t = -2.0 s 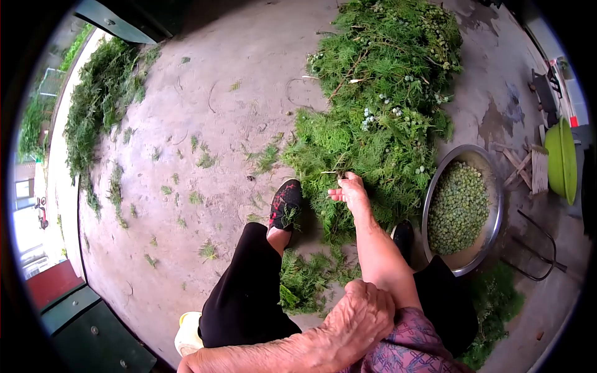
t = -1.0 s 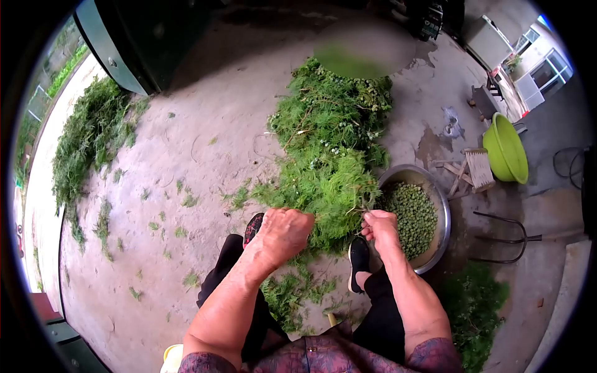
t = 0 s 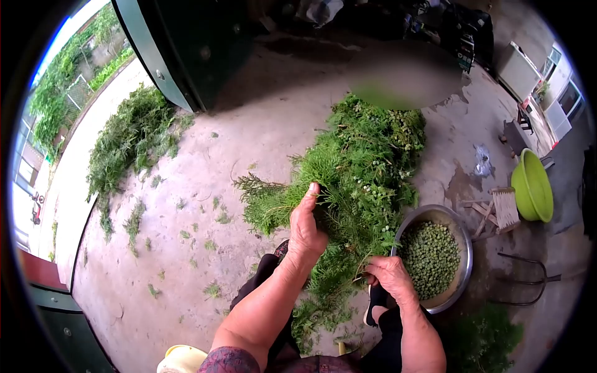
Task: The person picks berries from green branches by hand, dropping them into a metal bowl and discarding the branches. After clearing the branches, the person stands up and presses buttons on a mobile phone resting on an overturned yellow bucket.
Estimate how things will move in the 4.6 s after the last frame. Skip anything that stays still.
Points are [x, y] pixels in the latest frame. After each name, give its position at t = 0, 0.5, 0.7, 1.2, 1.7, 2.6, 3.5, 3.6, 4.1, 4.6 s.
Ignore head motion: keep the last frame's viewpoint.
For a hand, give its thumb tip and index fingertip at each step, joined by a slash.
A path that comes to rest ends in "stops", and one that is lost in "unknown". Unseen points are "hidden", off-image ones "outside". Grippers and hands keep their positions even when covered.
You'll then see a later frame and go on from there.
large green cypress branch: [317, 210] [343, 248] [347, 255] [349, 252] [357, 256] [332, 245] [336, 253] [334, 250] [337, 247] [340, 246]
left hand: [315, 186]/[326, 187] [358, 243]/[365, 218] [358, 252]/[365, 227] [354, 255]/[359, 235] [356, 257]/[368, 236] [340, 239]/[349, 231] [352, 241]/[355, 237] [351, 235]/[351, 233] [355, 229]/[355, 225] [361, 236]/[359, 230]
right hand: [366, 269]/[364, 269] [416, 225]/[413, 217] [391, 244]/[392, 235] [382, 248]/[385, 233] [394, 244]/[392, 230] [426, 222]/[424, 218] [382, 230]/[377, 230] [401, 221]/[399, 217] [376, 240]/[377, 233] [365, 234]/[375, 230]

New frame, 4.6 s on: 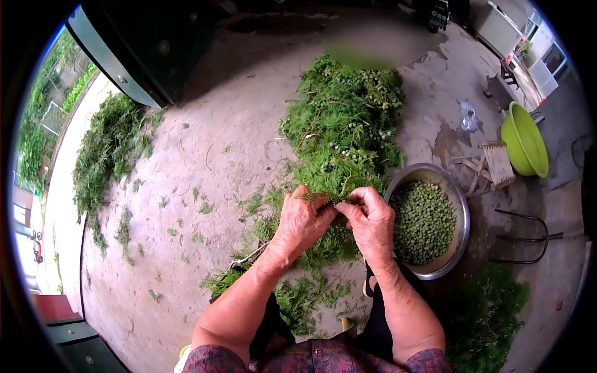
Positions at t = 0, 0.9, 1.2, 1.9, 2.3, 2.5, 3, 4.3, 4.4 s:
large green cypress branch: [312, 222] [325, 217] [320, 211] [319, 212] [327, 222] [324, 222] [331, 224] [278, 183] [275, 182]
left hand: [334, 207]/[332, 201] [336, 194]/[336, 199] [324, 191]/[322, 197] [320, 188]/[320, 198] [329, 196]/[330, 211] [329, 203]/[322, 213] [332, 223]/[345, 209] [257, 176]/[258, 161] [249, 174]/[253, 161]
right hand: [339, 205]/[350, 199] [337, 206]/[343, 202] [351, 207]/[344, 204] [331, 211]/[342, 194] [356, 209]/[357, 222] [365, 217]/[363, 223] [343, 214]/[345, 202] [339, 234]/[334, 229] [316, 247]/[312, 254]

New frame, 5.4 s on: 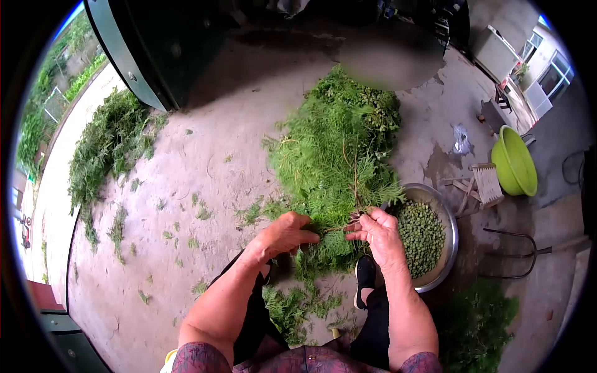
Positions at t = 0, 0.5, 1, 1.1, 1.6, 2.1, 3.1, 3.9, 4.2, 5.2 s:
large green cypress branch: [331, 173] [303, 188] [293, 217] [294, 221] [290, 203] [312, 188] hidden hidden hidden hidden
small green cypress sprig: hidden hidden [268, 249] [268, 249] [268, 249] [268, 249] [268, 249] [275, 253] [255, 219] hidden
left hand: [317, 238]/[313, 238] [256, 167]/[272, 168] [228, 181]/[219, 167] [222, 182]/[216, 169] [211, 185]/[209, 173] [215, 190]/[216, 181] [259, 254]/[256, 246] [295, 283]/[292, 281] [297, 292]/[294, 294] [335, 302]/[325, 308]
right hand: [362, 216]/[355, 216] [358, 220]/[357, 209] [362, 227]/[356, 217] [360, 229]/[353, 221] [362, 228]/[359, 217] [368, 225]/[366, 228] [239, 181]/[237, 175] [284, 259]/[284, 254] [258, 214]/[254, 216] [364, 230]/[364, 220]

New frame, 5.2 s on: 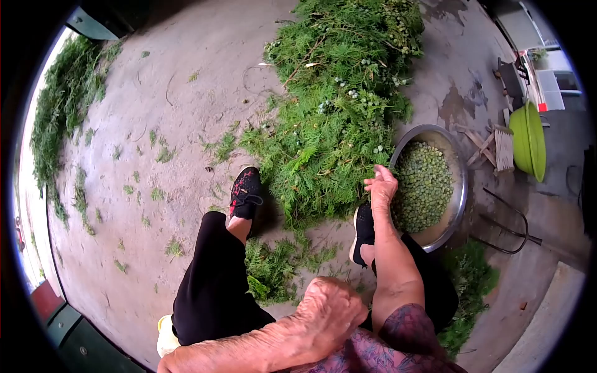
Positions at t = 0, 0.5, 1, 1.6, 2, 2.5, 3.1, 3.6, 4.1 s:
short cypress branch with berries: [359, 114] [359, 114] [359, 114] [359, 114] [359, 114] [365, 103] [331, 160] [315, 174] [308, 179]
left hand: [352, 309]/[339, 319] [356, 303]/[355, 300] [354, 290]/[356, 281] [352, 280]/[353, 281] [348, 282]/[351, 271] [361, 278]/[356, 271] [353, 288]/[349, 278] [343, 294]/[344, 280] [344, 294]/[344, 289]
right hand: [375, 177]/[375, 164] [368, 149]/[381, 143] [376, 145]/[376, 144] [326, 208]/[327, 202] [341, 181]/[347, 179] [340, 130]/[355, 100] [347, 194]/[352, 166] [345, 158]/[344, 154] [325, 197]/[329, 197]

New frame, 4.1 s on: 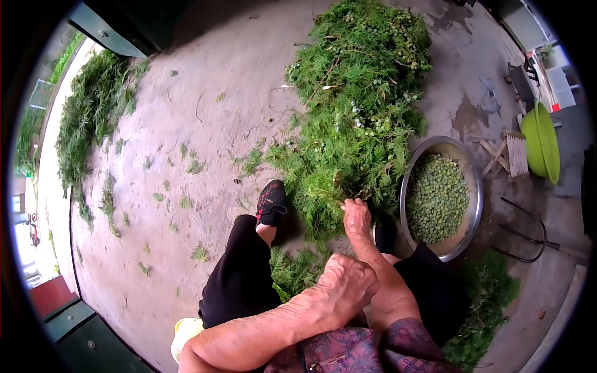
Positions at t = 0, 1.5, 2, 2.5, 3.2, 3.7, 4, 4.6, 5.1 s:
short cypress branch with berries: [328, 191] outside outside [309, 370] [332, 372] [316, 354] [309, 358] [338, 364] [341, 362]
left hand: [355, 285]/[355, 280] outside outside outside/[346, 369] [350, 369]/[350, 364] [347, 364]/[347, 361] [340, 364]/[342, 361] [333, 362]/[333, 366] [331, 371]/[327, 367]
right hand: [344, 207]/[347, 206] outside outside outside outside [386, 352]/[379, 351] [356, 366]/[352, 357] [362, 364]/[358, 359] [392, 349]/[386, 343]

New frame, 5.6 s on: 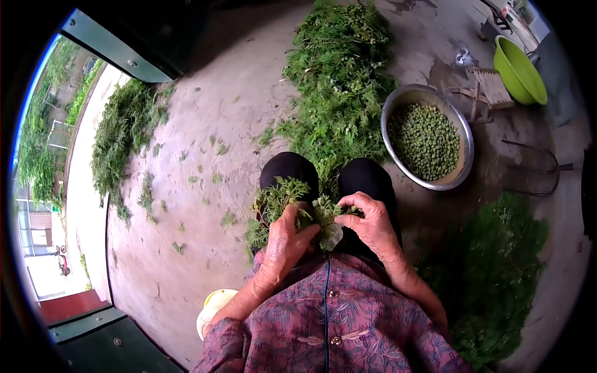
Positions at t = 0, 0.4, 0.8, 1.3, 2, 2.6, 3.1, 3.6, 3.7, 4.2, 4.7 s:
short cypress branch with berries: [289, 211] [289, 213] [298, 211] [301, 215] [278, 223] [282, 223] [285, 224] [284, 223] [285, 222] [293, 221] [293, 221]
handful of green berries: [353, 211] [351, 209] [353, 209] [359, 208] [345, 210] [332, 212] [330, 210] [330, 208] [330, 207] [330, 206] hidden
left hand: [316, 224]/[308, 217] [322, 230]/[319, 229] [325, 226]/[326, 229] [316, 241]/[316, 234] [301, 241]/[295, 246] [296, 242]/[294, 247] [309, 244]/[309, 239] [304, 246]/[301, 251] [307, 240]/[304, 246] [311, 242]/[312, 239] [310, 243]/[310, 237]
right hand: [338, 219]/[342, 207] [338, 219]/[341, 205] [337, 217]/[341, 206] [344, 217]/[341, 204] [320, 228]/[314, 218] [318, 222]/[318, 210] [334, 209]/[329, 199] [314, 247]/[305, 231] [315, 240]/[309, 227] [330, 213]/[327, 205] [325, 223]/[313, 219]

